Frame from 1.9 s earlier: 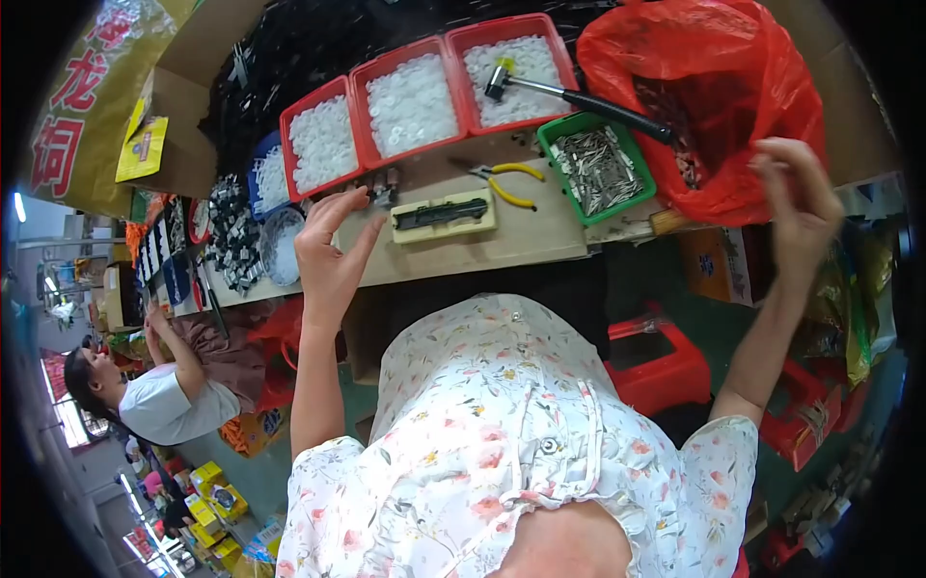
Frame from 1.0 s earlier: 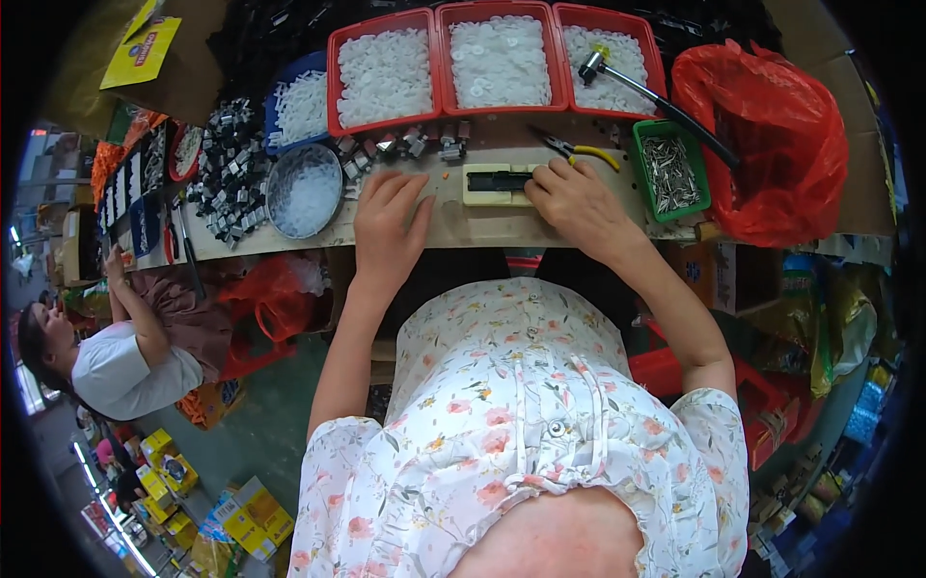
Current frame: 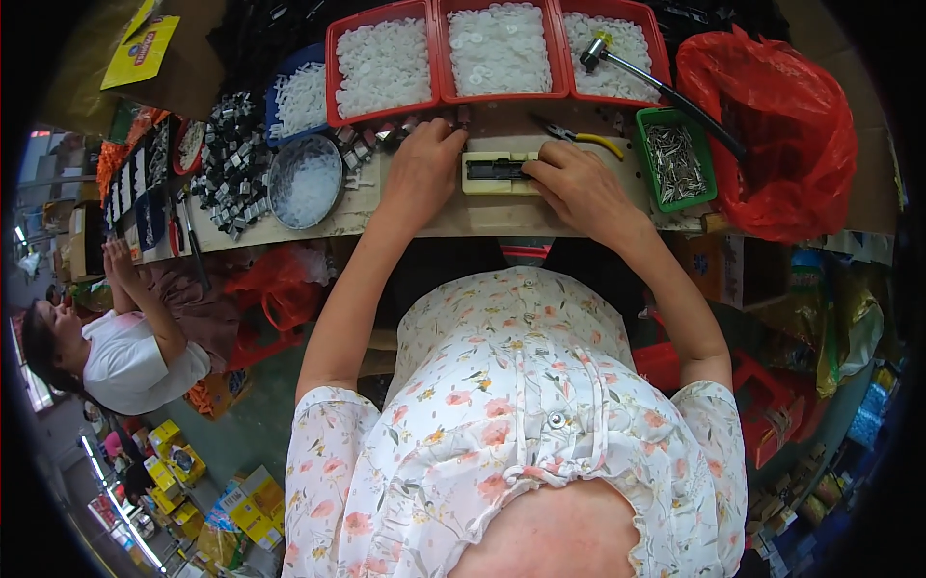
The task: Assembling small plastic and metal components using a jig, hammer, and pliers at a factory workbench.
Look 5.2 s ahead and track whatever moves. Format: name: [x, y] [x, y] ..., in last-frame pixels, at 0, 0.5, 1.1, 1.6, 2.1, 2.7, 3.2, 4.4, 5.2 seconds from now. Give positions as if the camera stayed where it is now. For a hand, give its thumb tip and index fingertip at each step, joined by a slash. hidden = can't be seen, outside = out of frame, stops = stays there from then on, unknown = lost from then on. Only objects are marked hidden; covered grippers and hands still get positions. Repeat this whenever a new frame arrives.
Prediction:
small silver motor: [447, 144] [445, 148] [489, 157] [476, 169] [494, 169] [483, 171] stops
small white plastic gear: hidden hidden hidden hidden hidden hidden [386, 53] [521, 145] [512, 178]
thin metal pin: hidden hidden hidden hidden hidden hidden [675, 153] [528, 152] [519, 183]
left hand: [452, 157]/[459, 137] [447, 140]/[440, 126] [463, 151]/[467, 150] [447, 169]/[440, 157] [489, 194]/[484, 165] [368, 64]/[367, 47] [384, 58]/[380, 51] [521, 164]/[524, 160] [516, 205]/[514, 165]
right hand: [540, 187]/[532, 170] [538, 182]/[532, 161] [498, 171]/[502, 145] [493, 177]/[492, 157] [518, 181]/[509, 153] [666, 161]/[669, 152] [680, 153]/[684, 148] [537, 162]/[534, 146] [528, 183]/[527, 172]

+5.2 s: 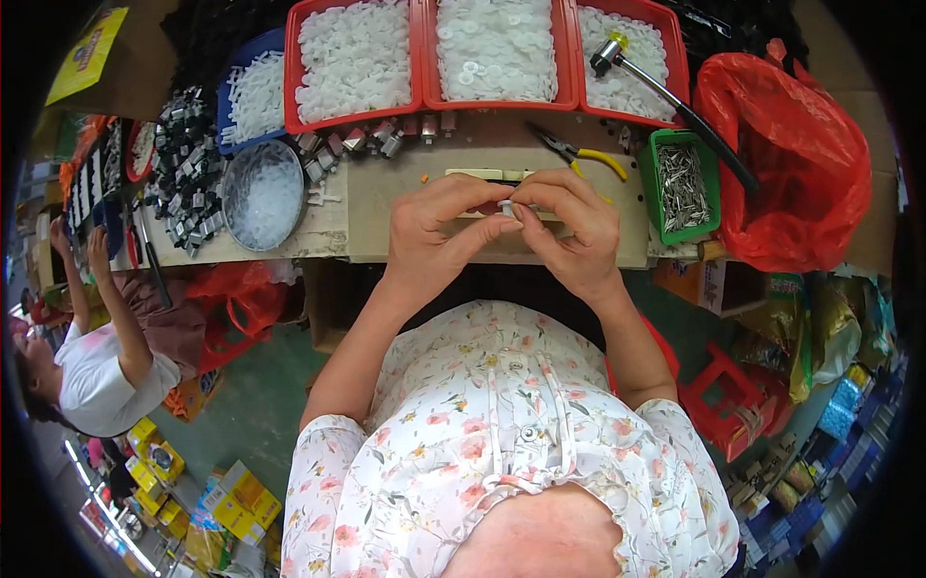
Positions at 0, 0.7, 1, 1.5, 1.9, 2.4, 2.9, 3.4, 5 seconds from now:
small white plastic gear: [508, 210] [494, 192] stops
thin metal pin: [512, 210] [498, 195] [498, 193] hidden hidden hidden hidden hidden hidden
flat white plastic gear: hidden hidden hidden hidden hidden hidden [549, 168] [549, 181] [502, 194]
thin metal pin: hidden hidden hidden hidden hidden hidden [567, 170] [553, 185] [506, 196]
left hand: [507, 234]/[509, 188] [488, 228]/[493, 199] [492, 229]/[496, 199] [492, 223]/[496, 199] [480, 112]/[482, 96] [466, 75]/[459, 72] [539, 174]/[545, 160] [540, 188]/[546, 173] [495, 225]/[500, 209]
right hand: [522, 208]/[522, 198] [511, 194]/[509, 181] [513, 193]/[512, 182] [575, 180]/[571, 165] [680, 174]/[683, 164] [676, 179]/[679, 174] [581, 172]/[582, 160] [561, 196]/[564, 182] [526, 208]/[519, 194]

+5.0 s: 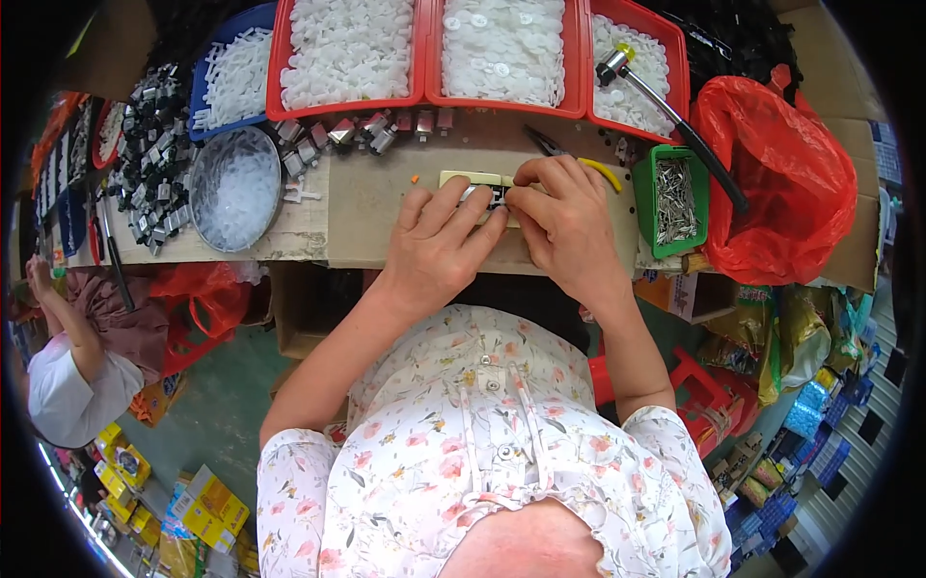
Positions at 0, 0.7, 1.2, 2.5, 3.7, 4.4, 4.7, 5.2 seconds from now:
white plastic gear with hub: hidden hidden hidden [583, 192] [562, 212] [525, 210] [503, 199] [502, 202]
thin metal pin: hidden hidden hidden [591, 197] [564, 215] [526, 215] [505, 201] [505, 204]
left hand: [486, 231]/[494, 214] [494, 213]/[506, 189] [585, 88]/[597, 89] [571, 188]/[578, 179] [548, 207]/[552, 200] [516, 228]/[522, 193] [480, 228]/[481, 200] [495, 236]/[507, 212]
right hand: [521, 215]/[515, 201] [666, 191]/[672, 177] [662, 191]/[666, 185] [597, 205]/[603, 197] [561, 223]/[567, 198] [537, 219]/[537, 210] [524, 206]/[526, 194] [527, 207]/[528, 195]

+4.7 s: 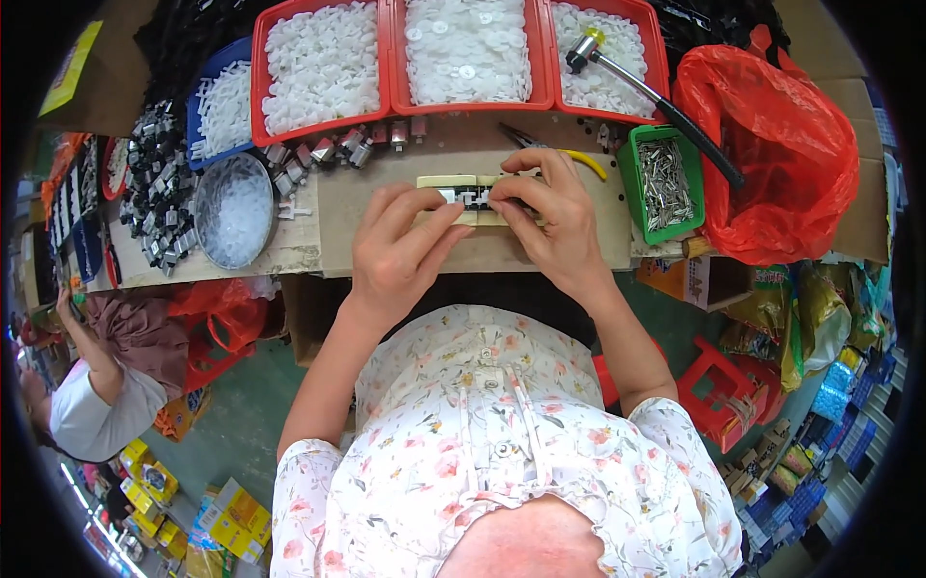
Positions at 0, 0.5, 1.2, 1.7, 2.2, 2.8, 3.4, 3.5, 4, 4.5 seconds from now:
red plastic bag of grey parts: [767, 153] [767, 153] [767, 153] [767, 153] [766, 152] [780, 158] [767, 149] [767, 153] [771, 154] [742, 139]
left hand: [462, 230]/[457, 203] [481, 236]/[488, 211] [472, 231]/[479, 209] [587, 149]/[603, 97] [717, 102]/[709, 66] [787, 97]/[783, 88] [741, 74]/[743, 72] [749, 65]/[753, 66] [739, 72]/[700, 53] [702, 74]/[701, 35]
right hand: [504, 204]/[503, 192] [509, 205]/[508, 193] [516, 223]/[507, 194] [795, 204]/[850, 237] [812, 196]/[830, 190] [802, 203]/[823, 201] [722, 130]/[725, 119] [733, 131]/[738, 118] [774, 127]/[779, 74] [750, 124]/[750, 115]

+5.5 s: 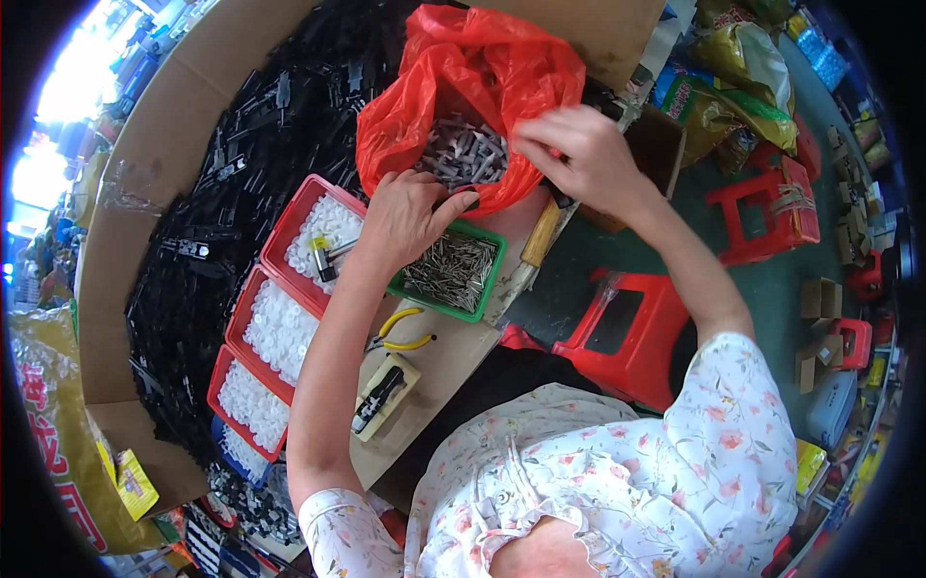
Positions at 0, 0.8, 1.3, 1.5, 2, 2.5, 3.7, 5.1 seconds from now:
red plastic bag of grey parts: [470, 110] [469, 102] [445, 97] [441, 106] [456, 91] [458, 97] [458, 96] [449, 106]
left hand: [470, 196]/[438, 204] [467, 204]/[440, 204] [468, 211]/[441, 209] [461, 211]/[436, 207] [466, 207]/[440, 205] [476, 209]/[450, 208] [470, 210]/[447, 203] [394, 178]/[375, 134]
right hand: [519, 156]/[513, 110] [506, 111]/[500, 78] [368, 9]/outside [361, 9]/outside [521, 109]/[522, 50] [514, 92]/[505, 65] outside [534, 127]/[528, 93]

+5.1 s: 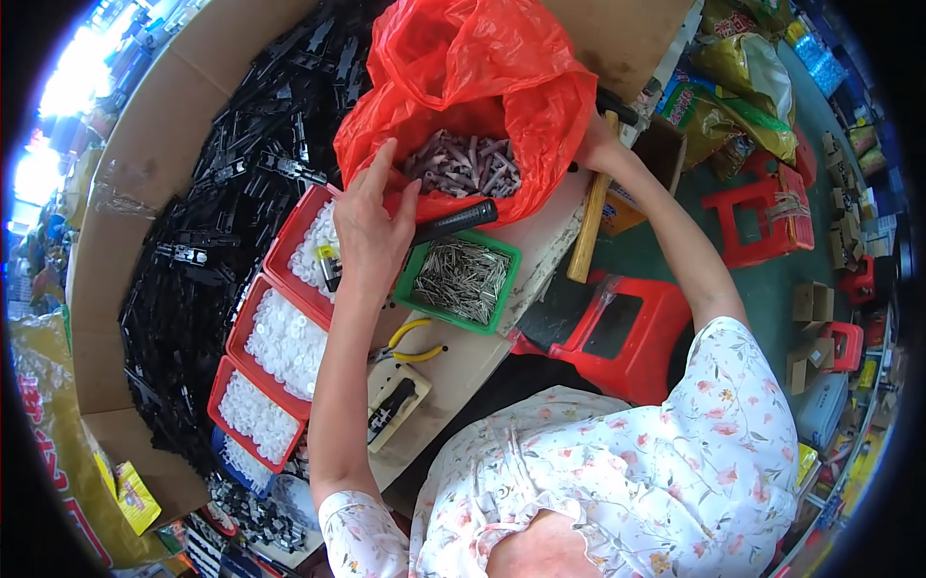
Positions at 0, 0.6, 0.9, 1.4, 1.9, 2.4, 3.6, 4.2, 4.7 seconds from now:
wooden-handled hammer: [595, 195] [595, 195] [597, 191] [565, 155] hidden hidden hidden hidden hidden
long black plastic piece: hidden hidden hidden [590, 19] [283, 16] hidden hidden hidden hidden
small grey plastic sleeve: hidden hidden hidden hidden hidden hidden [414, 213] [392, 287] [370, 427]
thin white plastic stick: hidden hidden hidden hidden hidden hidden [227, 455] [271, 461] [322, 463]
left hand: [407, 186]/[390, 139] [412, 245]/[408, 218] [583, 306]/[594, 273] [534, 257]/[533, 229] [535, 238]/[521, 193] [506, 276]/[476, 227] [236, 461]/[235, 460] [308, 488]/[302, 485] [319, 473]/[308, 469]
right hand: [545, 136]/[540, 101] [525, 111]/[544, 82] [542, 95]/[555, 73] outside outside [486, 138]/[473, 119] [429, 219]/[409, 202] [404, 292]/[385, 278] [380, 425]/[362, 419]

